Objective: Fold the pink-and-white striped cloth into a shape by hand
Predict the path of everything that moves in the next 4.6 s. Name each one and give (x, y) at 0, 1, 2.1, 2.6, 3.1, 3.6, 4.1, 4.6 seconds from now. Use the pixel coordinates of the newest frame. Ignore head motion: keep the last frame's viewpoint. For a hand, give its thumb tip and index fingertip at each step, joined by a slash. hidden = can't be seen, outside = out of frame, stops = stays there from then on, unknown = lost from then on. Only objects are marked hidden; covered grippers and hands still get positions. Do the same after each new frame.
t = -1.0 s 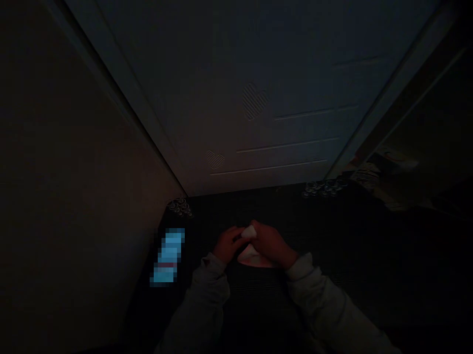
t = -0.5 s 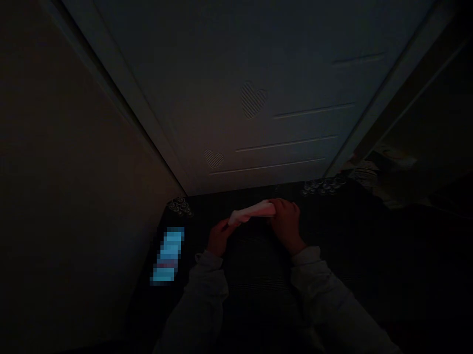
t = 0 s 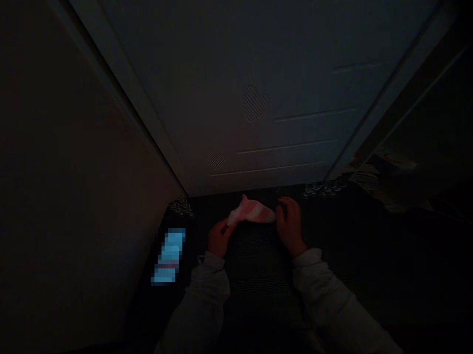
pink-and-white striped cloth: (251, 210) (263, 213) (261, 216) stops
left hand: (235, 225)/(234, 219) (245, 234)/(241, 221) (248, 235)/(245, 226) (243, 231)/(240, 223) (243, 230)/(241, 224) (243, 229)/(240, 224) stops
right hand: (280, 210)/(276, 200) (250, 225)/(250, 220) (255, 218)/(248, 216) (258, 218)/(250, 216) (254, 220)/(248, 216) (259, 214)/(255, 216) (252, 225)/(250, 224) (251, 225)/(249, 223)

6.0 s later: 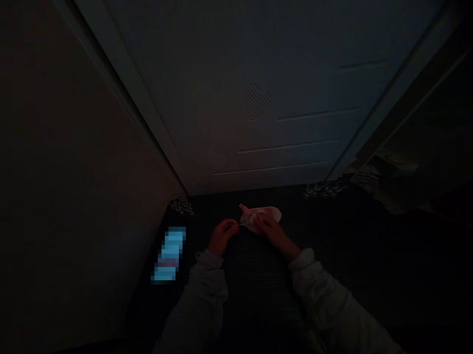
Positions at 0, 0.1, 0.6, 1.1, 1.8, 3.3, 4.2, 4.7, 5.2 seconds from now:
right hand: (255, 218)/(251, 222) (259, 214)/(254, 218) (264, 211)/(257, 212) (257, 219)/(248, 225) (248, 234)/(243, 224) stops

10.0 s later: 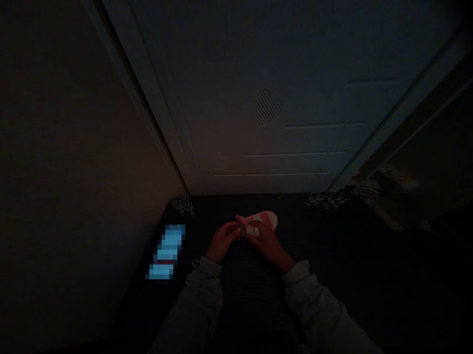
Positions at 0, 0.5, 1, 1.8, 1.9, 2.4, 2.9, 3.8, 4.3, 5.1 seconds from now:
right hand: (246, 235)/(245, 226) (250, 231)/(244, 225) (247, 235)/(247, 229) (245, 238)/(243, 229) (245, 238)/(244, 229) (247, 233)/(247, 231) (247, 234)/(247, 229) (252, 229)/(248, 231) (250, 229)/(254, 225) (256, 225)/(255, 222)

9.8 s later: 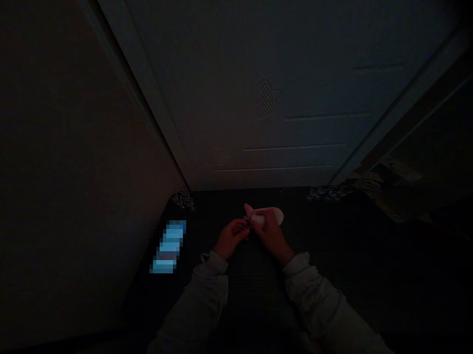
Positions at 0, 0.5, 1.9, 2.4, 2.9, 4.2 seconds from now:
right hand: (253, 222)/(255, 214) (262, 216)/(257, 215) (260, 217)/(258, 216) (253, 220)/(257, 213) (253, 220)/(260, 212) unknown

